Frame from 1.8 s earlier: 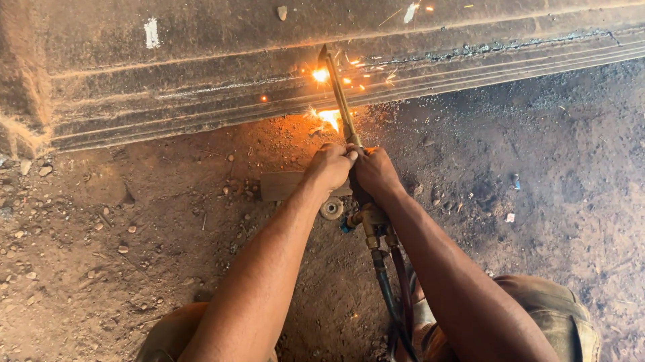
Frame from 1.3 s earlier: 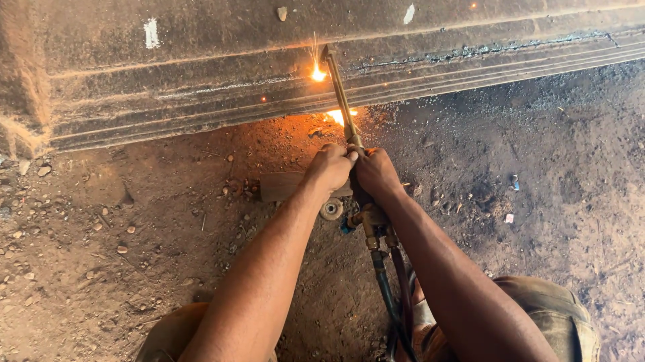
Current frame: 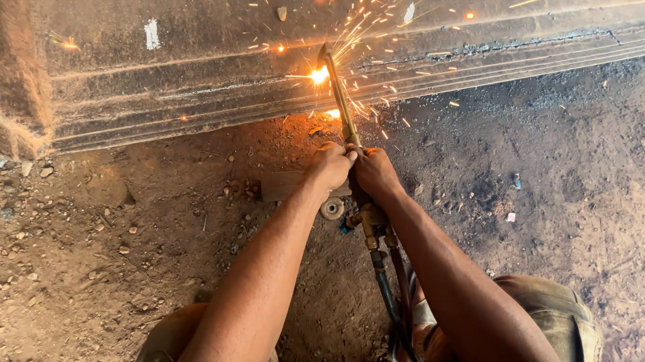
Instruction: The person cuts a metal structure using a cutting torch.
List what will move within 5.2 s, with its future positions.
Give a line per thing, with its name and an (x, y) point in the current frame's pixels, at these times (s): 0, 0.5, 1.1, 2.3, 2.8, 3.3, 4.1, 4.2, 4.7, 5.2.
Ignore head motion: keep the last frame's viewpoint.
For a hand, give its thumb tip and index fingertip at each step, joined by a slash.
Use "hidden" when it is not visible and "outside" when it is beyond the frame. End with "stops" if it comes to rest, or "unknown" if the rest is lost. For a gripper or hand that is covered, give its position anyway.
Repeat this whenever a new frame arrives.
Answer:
brass cutting torch with hoses: (353, 142) (353, 142) (353, 141) (345, 113) hidden hidden (235, 156) (236, 151) (250, 149) (262, 154)
left hand: (352, 153)/(348, 161) (353, 154)/(347, 160) (354, 152)/(348, 161) (377, 138)/(378, 124) unknown
right hand: (352, 146)/(349, 171) (352, 144)/(350, 170) (352, 144)/(351, 168) (349, 135)/(339, 120) (529, 279)/(526, 263) (636, 361)/(633, 335) (357, 165)/(358, 145) (359, 162)/(361, 145) (327, 158)/(326, 140) (320, 174)/(323, 147)

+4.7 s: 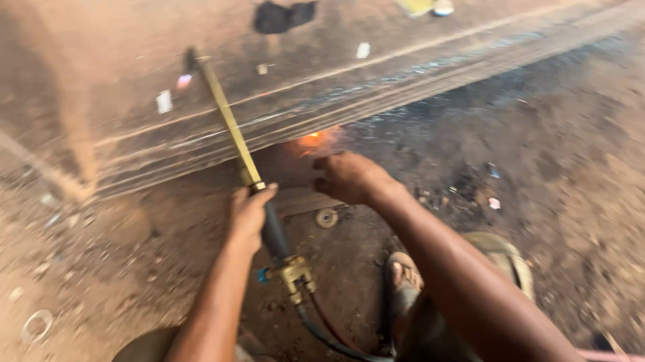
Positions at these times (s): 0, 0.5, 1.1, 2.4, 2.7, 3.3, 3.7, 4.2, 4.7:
brass cutting torch with hoses: (256, 187) (266, 189) (280, 181) (228, 211) (277, 186) (162, 223) (226, 198) (367, 175) (430, 164)
left hand: (274, 187)/(268, 191) (284, 188)/(278, 193) (294, 181)/(291, 188) (243, 205)/(248, 209) (291, 186)/(294, 189) (176, 209)/(162, 220) (243, 195)/(247, 203) (373, 178)/(377, 183) (382, 174)/(380, 172)
right hand: (315, 184)/(316, 170) (310, 197)/(312, 176) (283, 225)/(288, 207) (252, 257)/(262, 207) (283, 228)/(293, 209) (192, 255)/(201, 231) (243, 241)/(252, 214) (358, 196)/(361, 202) (402, 193)/(394, 190)

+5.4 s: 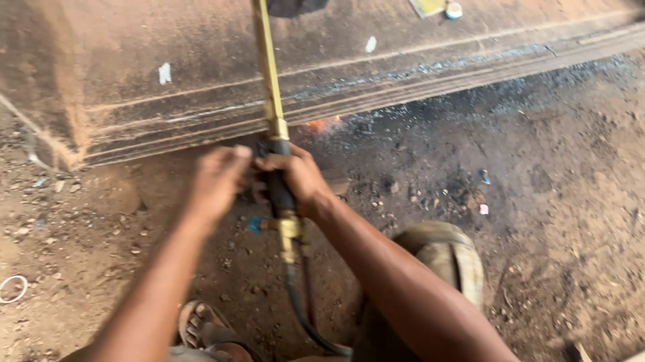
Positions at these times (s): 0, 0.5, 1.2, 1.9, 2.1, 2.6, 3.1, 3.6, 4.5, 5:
brass cutting torch with hoses: (278, 133) (319, 143) (316, 146) stops
left hand: (245, 153)/(249, 159) (323, 149)/(318, 164) (318, 153)/(317, 164) (313, 154)/(314, 169) (314, 154)/(312, 167) (317, 148)/(316, 167) (318, 148)/(319, 164) (319, 148)/(319, 161) stops
right hand: (266, 163)/(263, 149) (315, 163)/(312, 165) (314, 163)/(309, 172) (312, 166)/(310, 177) (313, 165)/(310, 176) (314, 161)/(310, 174) (313, 160)/(310, 175) (315, 163)/(312, 178) (310, 166)/(309, 166) (315, 159)/(312, 175)

